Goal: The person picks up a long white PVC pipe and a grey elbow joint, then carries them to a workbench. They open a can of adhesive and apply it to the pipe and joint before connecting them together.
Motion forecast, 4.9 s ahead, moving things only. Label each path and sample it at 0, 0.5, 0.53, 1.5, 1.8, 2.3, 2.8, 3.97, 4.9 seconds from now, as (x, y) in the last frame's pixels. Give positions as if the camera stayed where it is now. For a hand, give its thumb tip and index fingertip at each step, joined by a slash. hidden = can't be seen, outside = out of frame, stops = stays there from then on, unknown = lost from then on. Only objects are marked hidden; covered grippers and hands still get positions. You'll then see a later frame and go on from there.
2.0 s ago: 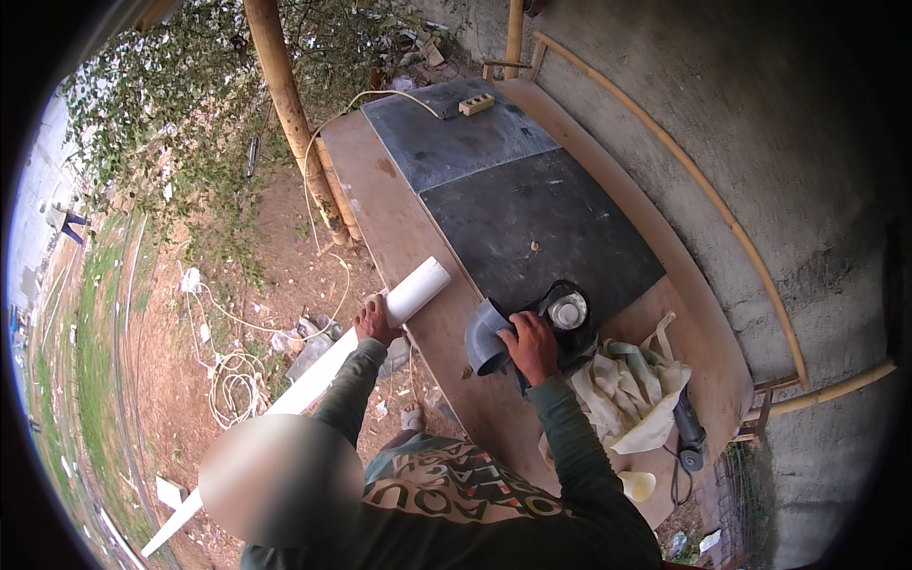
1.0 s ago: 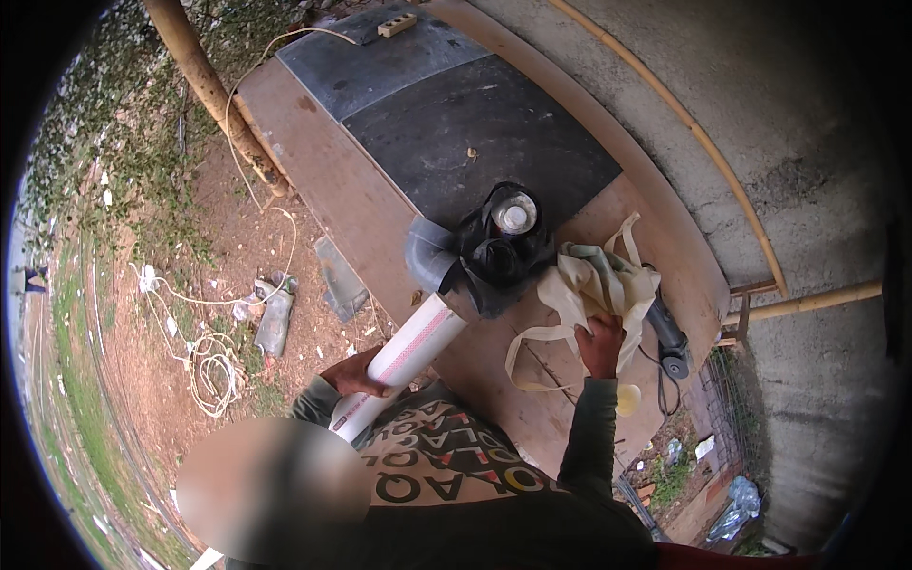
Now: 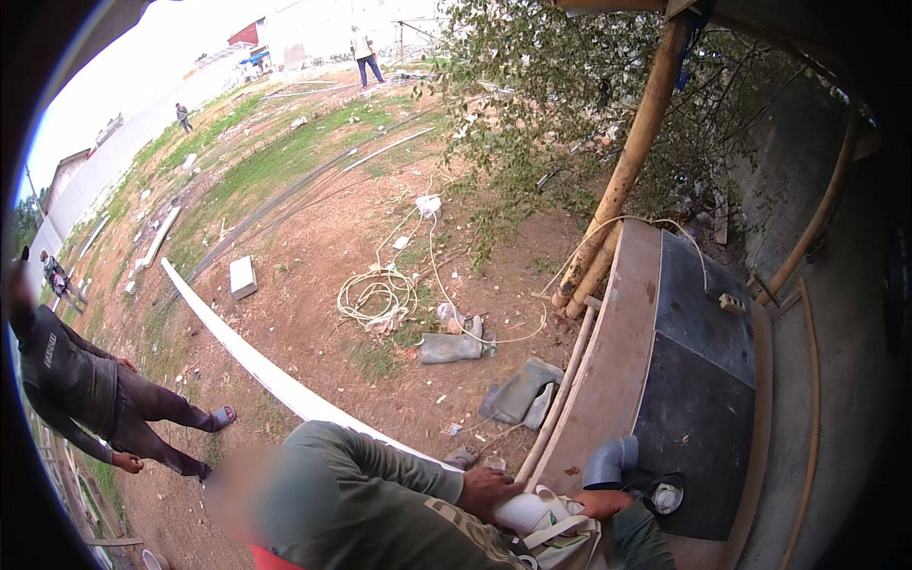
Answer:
long white PVC pipe: (321, 410) (454, 474) (451, 470) (451, 461) (553, 488) (542, 490) (603, 494) stops
cream cloth tote bag: (566, 539) (603, 518) (603, 517) (556, 540) outside outside stops
black plastic bag: (650, 493) (650, 493) (650, 493) (650, 493) (650, 493) (650, 493) (645, 508) (639, 511) (631, 511)
left hand: (499, 528)/(515, 494) (489, 504)/(510, 506) (489, 504)/(512, 507) (490, 507)/(506, 477) (494, 493)/(510, 465) (509, 482)/(517, 459) (613, 505)/(631, 490) (613, 493)/(654, 472) (634, 476)/(655, 467)
right hand: (562, 528)/(554, 516) (576, 520)/(585, 513) (575, 522)/(584, 514) (587, 531)/(598, 517) outside (658, 506)/(672, 504) (650, 490)/(665, 497) (639, 480)/(653, 488) (662, 493)/(675, 495)

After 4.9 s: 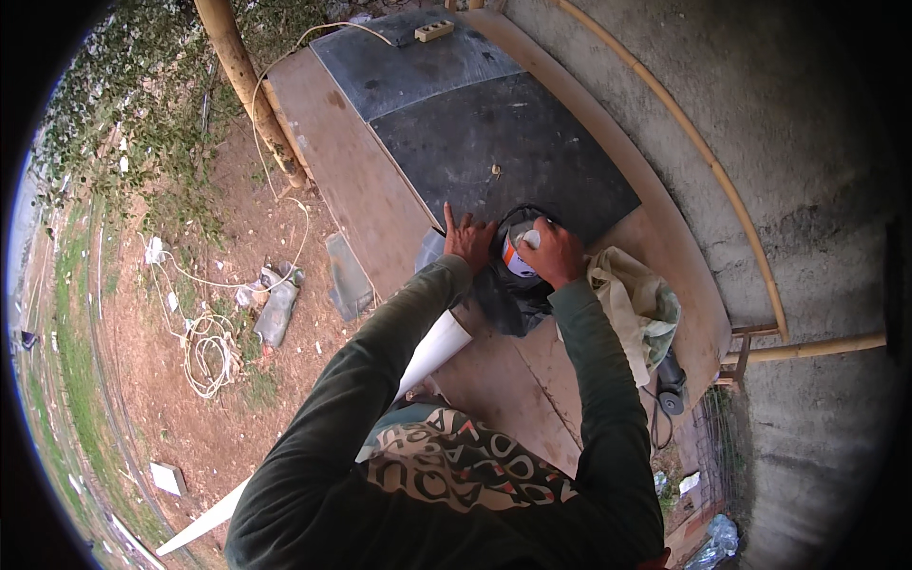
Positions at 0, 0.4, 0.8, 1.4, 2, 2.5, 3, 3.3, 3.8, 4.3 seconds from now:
metal adhesive can with orange label: (524, 251) (526, 311) (501, 365) (429, 317) (363, 251) (360, 243) (357, 258) (378, 240) (412, 214) (412, 209)
white cap with applicator brush: (532, 238) (546, 317) (509, 374) hidden hidden (358, 237) (362, 255) (380, 243) (394, 223) (408, 205)
black plastic bag: (513, 285) (529, 250) stops
left hand: (485, 247)/(494, 221) (475, 225)/(475, 211) (478, 372)/(468, 359) (410, 312)/(396, 293) (358, 248)/(337, 245) (359, 238)/(352, 229) (361, 225)/(369, 225) (372, 224)/(369, 219) (431, 191)/(435, 192) (371, 190)/(382, 198)
right hand: (523, 242)/(538, 231) (538, 320)/(555, 307) (497, 375)/(516, 367) (429, 322)/(458, 318) (378, 240)/(397, 237) (370, 236)/(382, 235) (373, 276)/(375, 251) (383, 257)/(399, 238) (415, 229)/(406, 221) (421, 218)/(415, 199)

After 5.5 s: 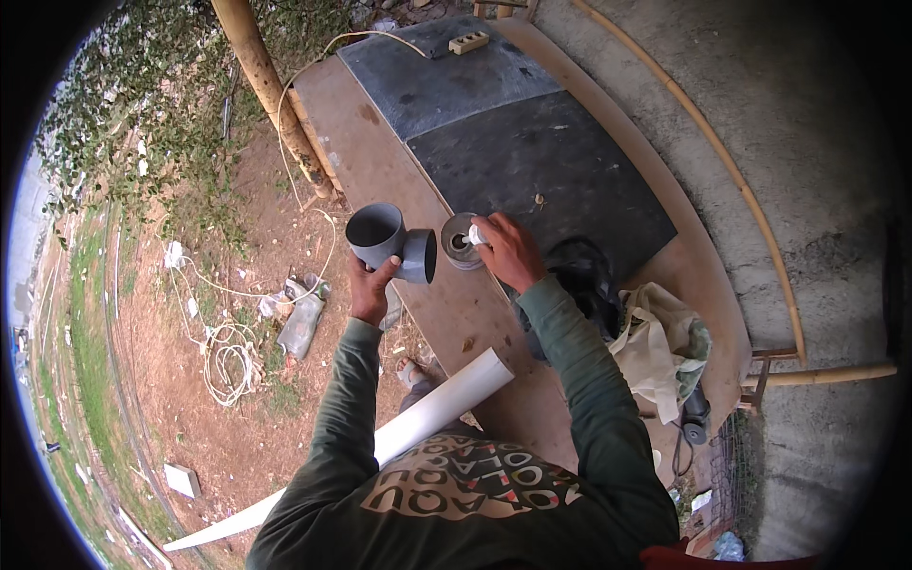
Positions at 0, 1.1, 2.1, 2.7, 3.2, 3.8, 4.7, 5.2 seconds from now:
grey PVC elbow joint: (389, 244) (396, 222) (403, 223) (405, 228) (385, 221) (373, 237) (394, 264) (396, 256)
white cap with applicator brush: (475, 235) (464, 250) (470, 238) (466, 233) (488, 218) (454, 243) (457, 243) (474, 235)
left hand: (397, 259)/(377, 233) (395, 239)/(384, 210) (400, 227)/(393, 203) (389, 228)/(398, 214) (380, 243)/(376, 210) (320, 272)/(357, 222) (376, 277)/(382, 250) (376, 269)/(380, 243)
right hand: (483, 245)/(476, 221) (471, 260)/(470, 233) (472, 249)/(475, 219) (474, 248)/(469, 222) (490, 220)/(492, 207) (448, 249)/(450, 220) (460, 258)/(461, 226) (472, 245)/(481, 223)

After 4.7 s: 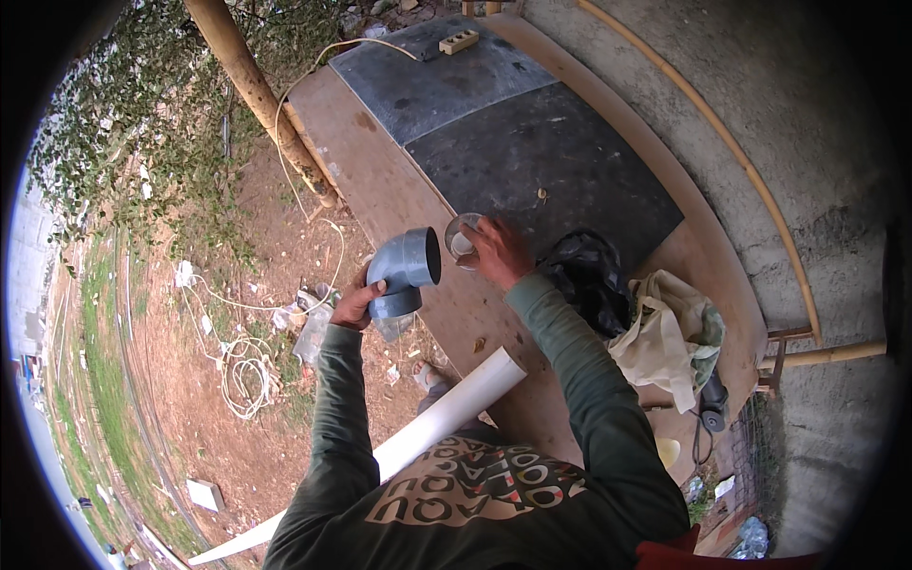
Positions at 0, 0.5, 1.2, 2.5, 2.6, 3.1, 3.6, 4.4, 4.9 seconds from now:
grey PVC elbow joint: (400, 269) (401, 262) (432, 257) (443, 250) (446, 245) (444, 230) (434, 222) (425, 279) (419, 288)
white cap with applicator brush: (462, 244) (477, 235) (482, 227) (482, 230) (484, 233) (481, 231) (473, 232) (478, 239) (537, 295)
left hand: (383, 284)/(387, 256) (383, 276)/(386, 249) (398, 267)/(406, 237) (400, 286)/(396, 222) (399, 289)/(394, 219) (398, 260)/(362, 214) (386, 244)/(345, 222) (367, 289)/(388, 273) (406, 293)/(402, 280)
right hand: (466, 259)/(464, 227) (476, 245)/(483, 222) (484, 240)/(492, 208) (487, 244)/(490, 208) (489, 246)/(489, 212) (482, 247)/(483, 208) (476, 247)/(476, 216) (482, 251)/(478, 215) (539, 305)/(546, 277)

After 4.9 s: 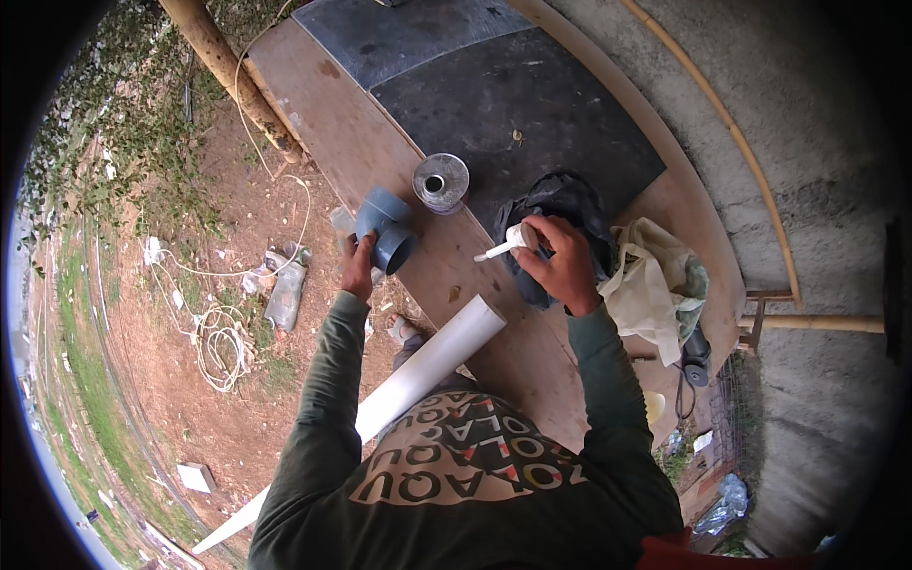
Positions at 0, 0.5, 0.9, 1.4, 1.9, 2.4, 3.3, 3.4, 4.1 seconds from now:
long white PVC pipe: (396, 393) (396, 393) (396, 393) (370, 400) (317, 362) (316, 300) (316, 315) (314, 317) (303, 296)
white cap with applicator brush: (516, 238) (437, 170) (434, 175) (434, 182) (449, 171) (458, 172) (471, 183) (474, 185) (480, 191)
left hand: (374, 242)/(370, 230) (355, 220)/(347, 211) (398, 272)/(391, 282) (416, 367)/(421, 340) (367, 320)/(350, 278) (371, 253)/(345, 214) (384, 268)/(359, 227) (379, 266)/(358, 227) (332, 237)/(362, 222)
right hand: (518, 249)/(525, 219) (441, 183)/(439, 156) (438, 186)/(432, 161) (435, 187)/(432, 170) (448, 184)/(454, 156) (456, 186)/(466, 155) (468, 194)/(479, 163) (476, 201)/(488, 170) (475, 210)/(494, 182)

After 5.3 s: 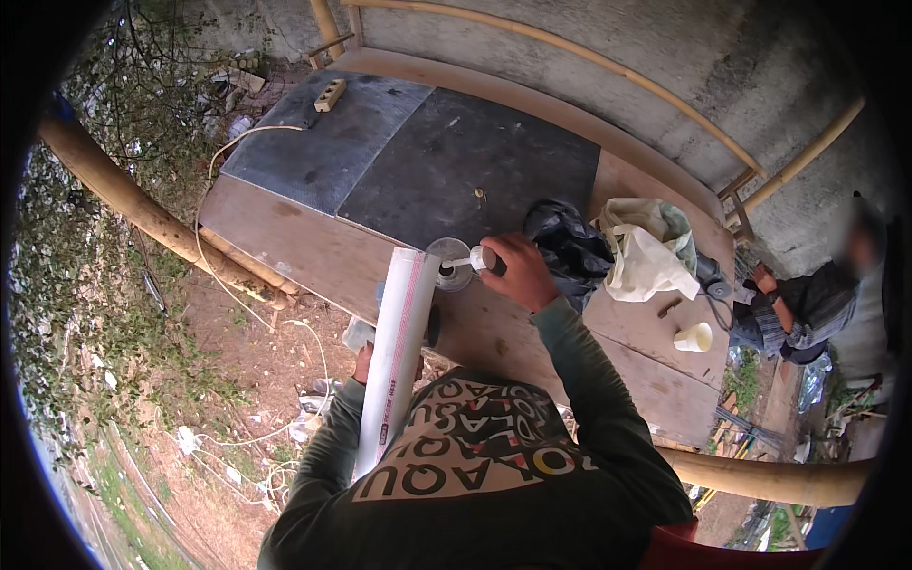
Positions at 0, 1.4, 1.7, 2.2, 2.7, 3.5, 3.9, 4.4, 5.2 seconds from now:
long white PVC pipe: (390, 370) (393, 372) (397, 361) (397, 353) (393, 349) (400, 352) (397, 354) (395, 353) (389, 352)
white cap with applicator brush: (479, 258) (478, 247) (475, 241) (470, 242) (493, 249) (461, 229) (488, 245) (492, 257) (488, 251)
left hand: (365, 341)/(414, 342) (405, 343)/(408, 315) (405, 322)/(412, 299) (399, 319)/(412, 301) (359, 308)/(419, 317) (382, 316)/(407, 313) (377, 314)/(426, 319) (375, 314)/(414, 321) (371, 314)/(410, 323)
right hand: (487, 271)/(488, 244) (480, 261)/(488, 231) (478, 258)/(485, 229) (472, 257)/(481, 226) (493, 265)/(498, 239) (468, 245)/(469, 211) (492, 266)/(497, 234) (497, 272)/(503, 242) (490, 270)/(496, 236)

